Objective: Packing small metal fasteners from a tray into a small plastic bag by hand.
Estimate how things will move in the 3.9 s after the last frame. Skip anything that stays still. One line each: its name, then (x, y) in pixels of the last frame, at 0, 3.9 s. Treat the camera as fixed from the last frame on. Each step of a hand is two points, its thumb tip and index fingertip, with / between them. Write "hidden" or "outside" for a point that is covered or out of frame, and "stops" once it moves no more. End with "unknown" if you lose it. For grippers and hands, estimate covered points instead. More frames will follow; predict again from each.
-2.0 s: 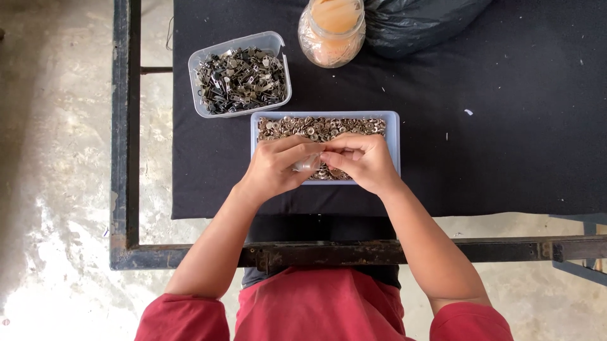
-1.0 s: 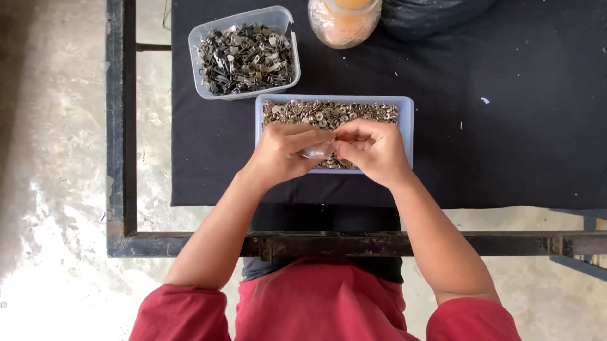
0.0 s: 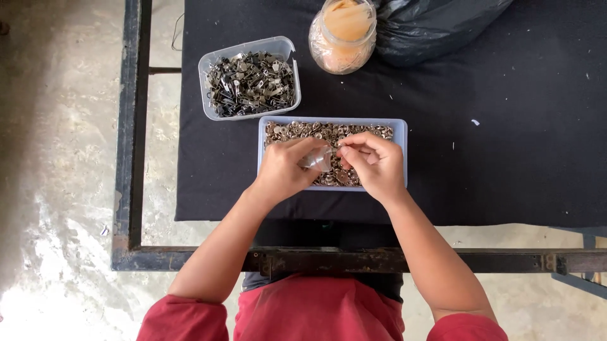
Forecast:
black plastic bag: (436, 27) (428, 16)
right hand: (344, 150)/(339, 147) (484, 31)/(505, 32)

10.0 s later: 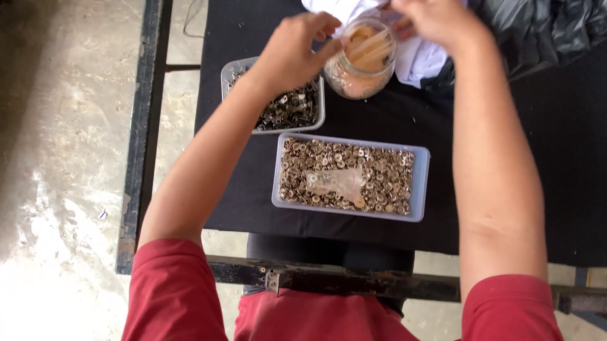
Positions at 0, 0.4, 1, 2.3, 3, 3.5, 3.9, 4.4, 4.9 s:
small clear plastic bag: (336, 184) (336, 184) (345, 183) (344, 188) (350, 187) (347, 184) (339, 177) (338, 179) (334, 164)
black plastic bag: (541, 36) (550, 50) (554, 61) stops
white cloth: (413, 45) (424, 47) (465, 64) stops
left hand: (349, 42)/(340, 30) (344, 11)/(348, 7) (349, 181)/(351, 169) (354, 207)/(355, 187) (358, 195)/(358, 185) (361, 210)/(363, 178) (357, 197)/(354, 176) (356, 202)/(359, 174) (346, 180)/(346, 167)
right hand: (394, 0)/(388, 4) (442, 36)/outside (463, 98)/(468, 83) (370, 191)/(368, 184) (368, 190)/(364, 188) (372, 179)/(367, 172) (371, 175)/(368, 175) (348, 195)/(356, 190) (358, 198)/(354, 196)

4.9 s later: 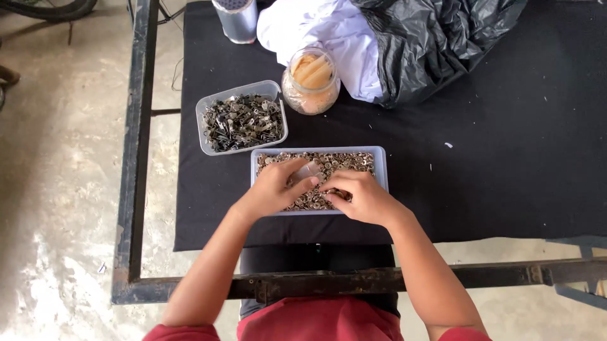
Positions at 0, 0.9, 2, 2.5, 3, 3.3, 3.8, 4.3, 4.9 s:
small clear plastic bag: (306, 174) (301, 177) (308, 185) (307, 180) (294, 167) (299, 170) stops
left hand: (312, 182)/(313, 171) (305, 174)/(307, 185) (314, 190)/(319, 179) (315, 183)/(318, 176) (295, 168)/(303, 171) (304, 174)/(308, 171) stops
right hand: (327, 197)/(323, 196) (319, 184)/(316, 181) (330, 182)/(329, 176) (330, 179)/(327, 172) (322, 183)/(315, 180) (325, 185)/(320, 184) (328, 179)/(324, 176) (346, 176)/(350, 164) (339, 177)/(332, 172)

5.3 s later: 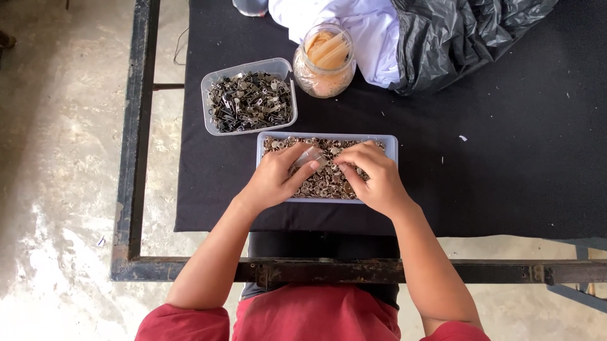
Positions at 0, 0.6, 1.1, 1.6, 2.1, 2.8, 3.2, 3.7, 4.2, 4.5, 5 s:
small clear plastic bag: (310, 159) (309, 168) (310, 173) (309, 178) (308, 180) (307, 183) (307, 178) (308, 175) (316, 179) (310, 172) (361, 167)
left hand: (317, 162)/(319, 152) (322, 177)/(322, 161) (319, 175)/(322, 167) (320, 179)/(321, 172) (318, 180)/(323, 177) (322, 187)/(321, 178) (318, 174)/(323, 172) (315, 177)/(321, 167) (319, 184)/(326, 167) (326, 174)/(329, 154) (325, 205)/(334, 142)
right hand: (341, 163)/(334, 162) (328, 175)/(329, 166) (326, 174)/(324, 165) (325, 177)/(324, 169) (324, 179)/(323, 173) (327, 178)/(327, 172) (330, 170)/(329, 151) (327, 176)/(326, 169) (324, 177)/(323, 177) (335, 174)/(333, 158) (347, 169)/(348, 174)

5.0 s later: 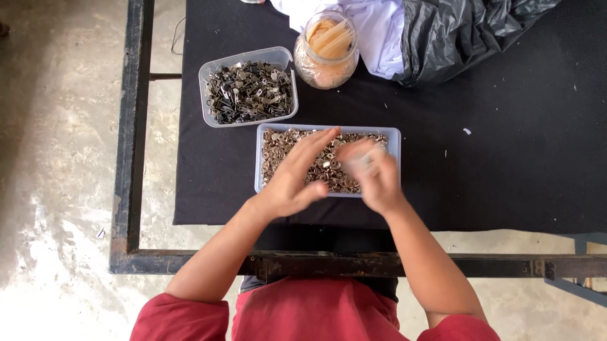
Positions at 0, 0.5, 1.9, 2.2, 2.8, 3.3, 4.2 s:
small clear plastic bag: (363, 161) (437, 139) (431, 144) (429, 146) (423, 146) (385, 156) (359, 157)
left hand: (326, 199)/(336, 135) (370, 184)/(378, 165) (359, 163)/(365, 164) (384, 177)/(382, 170) (376, 181)/(380, 175) (343, 161)/(347, 158) (336, 170)/(338, 169)
right hand: (348, 163)/(350, 167) (417, 141)/(416, 137) (416, 140)/(411, 139) (415, 143)/(411, 142) (411, 142)/(408, 148) (373, 157)/(365, 149) (345, 160)/(343, 145)

